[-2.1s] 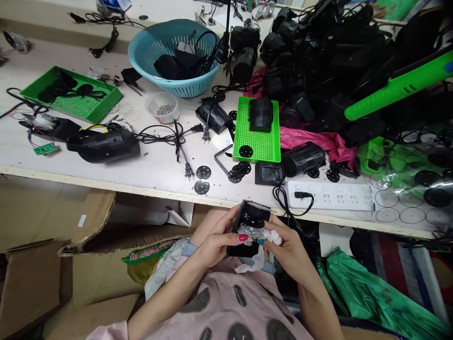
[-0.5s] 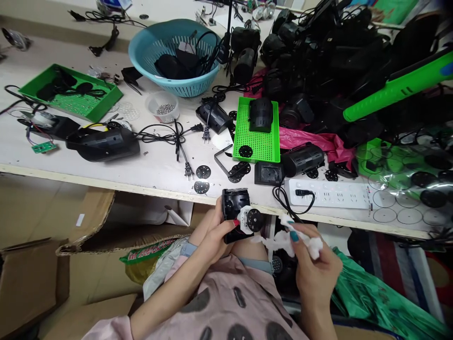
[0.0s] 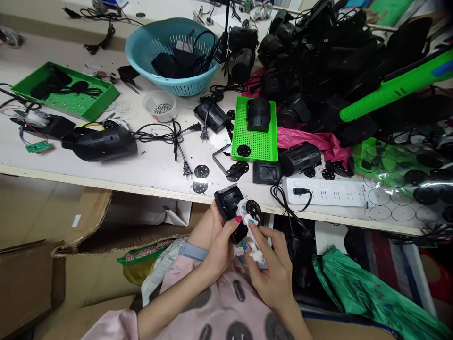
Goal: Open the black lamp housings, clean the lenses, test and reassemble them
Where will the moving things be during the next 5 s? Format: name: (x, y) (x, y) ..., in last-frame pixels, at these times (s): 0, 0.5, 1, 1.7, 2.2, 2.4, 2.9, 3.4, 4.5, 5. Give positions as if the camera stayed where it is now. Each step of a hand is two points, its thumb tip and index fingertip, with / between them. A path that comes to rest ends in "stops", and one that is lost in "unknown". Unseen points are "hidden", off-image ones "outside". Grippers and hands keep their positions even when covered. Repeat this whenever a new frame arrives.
open black lamp housing: (231, 212) (231, 212) (233, 213) (235, 214) (235, 214) (233, 214) (226, 209) (227, 208) (239, 231) (236, 226)
white cleaning tissue: (253, 241) (251, 243) (258, 242) (260, 243) (257, 245) (258, 242) (339, 234) (331, 160) (329, 167) (329, 167)
lens and motor module with pattern disc: (250, 212) (247, 214) (254, 213) (254, 216) (252, 217) (253, 215) (243, 211) (241, 213) (246, 238) (247, 232)
right hand: (252, 248)/(252, 224) (251, 248)/(247, 225) (260, 246)/(256, 231) (259, 239)/(256, 228) (261, 241)/(254, 233) (261, 239)/(256, 230) (351, 227)/(362, 225) (334, 163)/(343, 152) (267, 234)/(260, 237) (269, 244)/(258, 242)

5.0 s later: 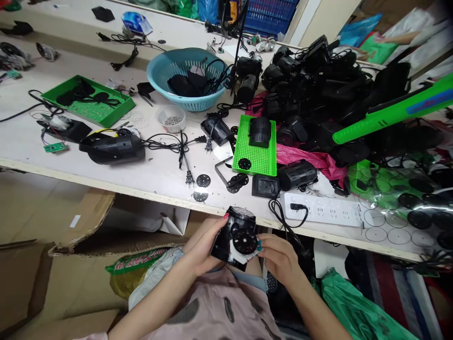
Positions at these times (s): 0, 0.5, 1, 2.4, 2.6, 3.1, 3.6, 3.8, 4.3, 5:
open black lamp housing: (234, 237) (229, 226) (233, 231) (227, 226) (226, 225) (226, 222) (227, 224) (229, 226) (230, 228) (229, 230)
lens and motor module with pattern disc: (244, 244) (254, 231) (238, 229) (228, 224) (226, 224) (227, 223) (228, 226) (229, 229) stops
left hand: (230, 216)/(239, 221) (225, 209)/(231, 202) (224, 208)/(239, 216) (219, 205)/(232, 211) (217, 203)/(232, 208) (229, 216)/(228, 203) (229, 220)/(226, 204) (228, 225)/(227, 203) (232, 229)/(228, 203) (229, 229)/(226, 206)
right hand: (265, 257)/(254, 254) (273, 231)/(268, 231) (257, 230)/(252, 235) (246, 225)/(239, 232) (244, 227)/(237, 230) (254, 221)/(250, 216) (244, 232)/(238, 217) (246, 232)/(239, 219) (246, 235)/(239, 223) (245, 235)/(239, 227)

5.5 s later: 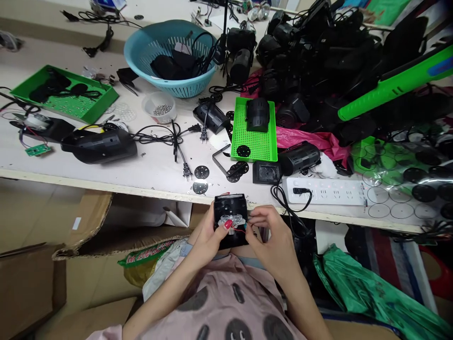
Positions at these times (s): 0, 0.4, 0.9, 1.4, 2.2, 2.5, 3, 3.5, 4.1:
left hand: (229, 219)/(227, 200) (242, 226)/(235, 198) (243, 227)/(233, 199) (227, 218)/(222, 198) (229, 223)/(227, 205) (228, 221)/(225, 204) (239, 225)/(229, 202) (230, 222)/(225, 199) (220, 218)/(224, 193)
right hand: (251, 224)/(250, 216) (255, 228)/(246, 226) (252, 225)/(244, 234) (248, 224)/(243, 216) (248, 228)/(242, 220) (247, 227)/(242, 219) (254, 223)/(248, 217) (254, 236)/(245, 233) (236, 241)/(230, 248)

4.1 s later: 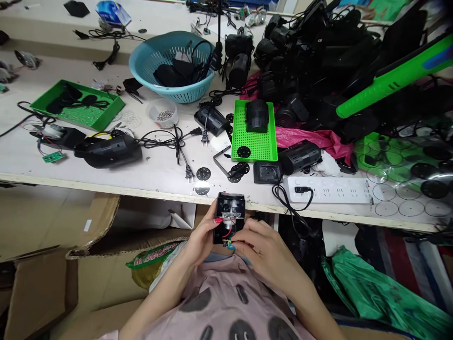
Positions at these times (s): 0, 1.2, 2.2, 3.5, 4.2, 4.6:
open black lamp housing: (229, 218) (211, 203) (206, 207) (169, 214) (236, 207) (261, 211)
lens and motor module with pattern disc: (229, 219) (213, 204) (206, 208) (169, 213) (235, 207) (260, 210)
black power cord with plug: hidden (249, 234) (234, 269) (216, 249) (315, 234) (313, 219)
left hand: (222, 217)/(225, 193) (220, 218)/(200, 183) (214, 223)/(199, 194) (186, 220)/(179, 202) (255, 222)/(243, 205) (239, 201)/(255, 196)
right hand: (237, 240)/(231, 246) (252, 247)/(244, 223) (229, 229)/(228, 225) (231, 258)/(222, 245) (340, 212)/(341, 204) (328, 192)/(320, 187)

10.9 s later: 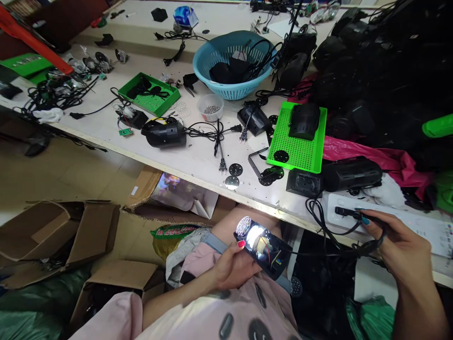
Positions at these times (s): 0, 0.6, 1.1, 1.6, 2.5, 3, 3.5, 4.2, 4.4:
open black lamp housing: (263, 246) (263, 247) (263, 245) (263, 244) (262, 243) (260, 234) (220, 196) (235, 199) (245, 198)
lens and motor module with pattern disc: (257, 239) (257, 239) (258, 238) (259, 237) (258, 236) (259, 230) (221, 194) (237, 197) (247, 195)
black power cord with plug: (369, 243) (369, 243) (369, 243) (363, 242) (363, 239) (374, 239) (267, 250) (245, 253) (247, 251)
left hand: (246, 245)/(264, 244) (246, 245)/(263, 244) (246, 243)/(263, 240) (246, 243)/(261, 232) (247, 244)/(261, 229) (245, 234)/(256, 226) (208, 183)/(229, 181) (227, 187)/(241, 186) (237, 184)/(250, 183)
right hand: (362, 222)/(361, 212) (364, 222)/(363, 213) (362, 221)/(362, 212) (364, 220)/(361, 212) (364, 221)/(366, 211) (385, 219)/(386, 216) (313, 261)/(312, 253) (289, 236)/(278, 221) (350, 187)/(377, 172)

